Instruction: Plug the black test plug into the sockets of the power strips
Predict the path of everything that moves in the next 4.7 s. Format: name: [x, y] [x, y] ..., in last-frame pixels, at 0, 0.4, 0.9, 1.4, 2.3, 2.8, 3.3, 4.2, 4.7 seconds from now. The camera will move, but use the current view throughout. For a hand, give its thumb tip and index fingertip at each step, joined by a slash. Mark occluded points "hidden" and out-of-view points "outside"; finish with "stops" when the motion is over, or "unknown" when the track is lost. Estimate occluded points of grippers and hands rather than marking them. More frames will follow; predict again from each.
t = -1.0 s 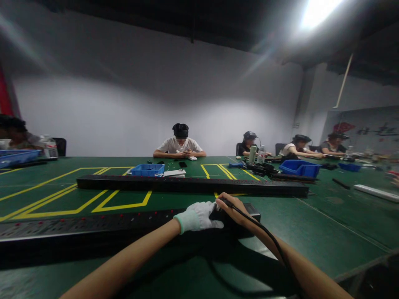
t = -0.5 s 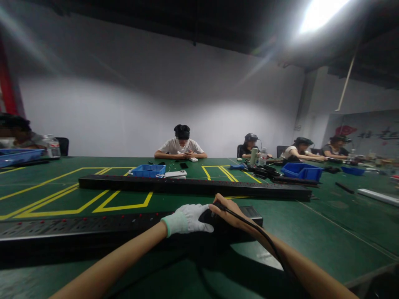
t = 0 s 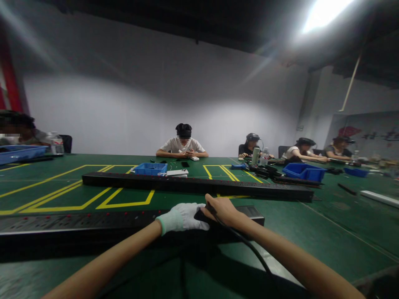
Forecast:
black test plug with cable: [204, 213] [206, 216] [207, 215] [227, 210] stops
long black power strip: [132, 228] [132, 228] [130, 227] [144, 226] stops
left hand: [209, 227]/[208, 210] [208, 236]/[206, 208] [211, 234]/[204, 210] [231, 228]/[219, 209] [234, 224]/[223, 208] [234, 222]/[223, 209] stops
right hand: [204, 209]/[208, 205] [204, 211]/[210, 209] [206, 229]/[209, 206] [224, 214]/[224, 201] [228, 211]/[225, 205] [229, 211]/[225, 203] [232, 214]/[225, 203] [233, 215]/[225, 203] [234, 214]/[226, 206]

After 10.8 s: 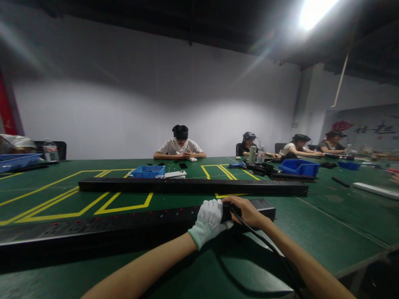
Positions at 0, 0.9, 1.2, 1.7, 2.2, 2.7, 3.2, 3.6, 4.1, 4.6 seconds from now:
black test plug with cable: [228, 209] [228, 209] [227, 208] [227, 208] [228, 207] [227, 206] [227, 206] [246, 179] [232, 191] [218, 202]
left hand: [230, 220]/[220, 206] [230, 220]/[220, 205] [230, 219]/[220, 206] [231, 220]/[220, 206] [231, 220]/[220, 207] [232, 220]/[220, 207] [231, 220]/[220, 206] [231, 222]/[222, 201] [218, 224]/[219, 202] [208, 223]/[211, 203]
right hand: [234, 213]/[223, 202] [231, 211]/[223, 202] [229, 211]/[223, 202] [229, 210]/[223, 200] [227, 209]/[222, 201] [225, 210]/[223, 201] [226, 211]/[223, 201] [244, 184]/[243, 176] [231, 190]/[229, 185] [217, 203]/[214, 198]

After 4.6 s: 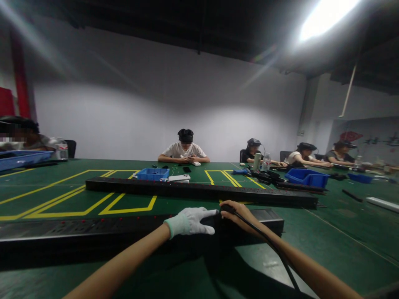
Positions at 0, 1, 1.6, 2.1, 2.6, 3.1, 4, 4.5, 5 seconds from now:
black test plug with cable: [224, 210] [219, 217] stops
right hand: [223, 211]/[220, 205] [218, 218]/[216, 209] [220, 217]/[217, 209] stops

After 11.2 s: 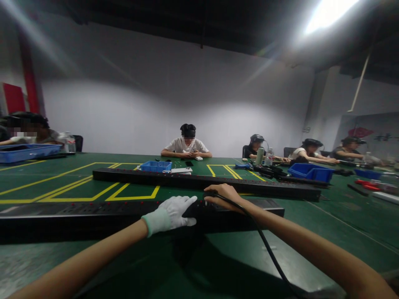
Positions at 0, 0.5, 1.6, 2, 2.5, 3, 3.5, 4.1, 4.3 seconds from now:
black test plug with cable: [210, 195] [204, 200] [203, 208] stops
left hand: [195, 220]/[196, 197] [195, 222]/[197, 197] [205, 216]/[203, 198] [205, 216]/[203, 199] [205, 216]/[203, 198] stops
right hand: [206, 197]/[204, 191] [201, 203]/[201, 194] [208, 214]/[204, 196] [209, 213]/[204, 197] [209, 213]/[204, 197] [209, 213]/[204, 196] [209, 219]/[204, 197] stops

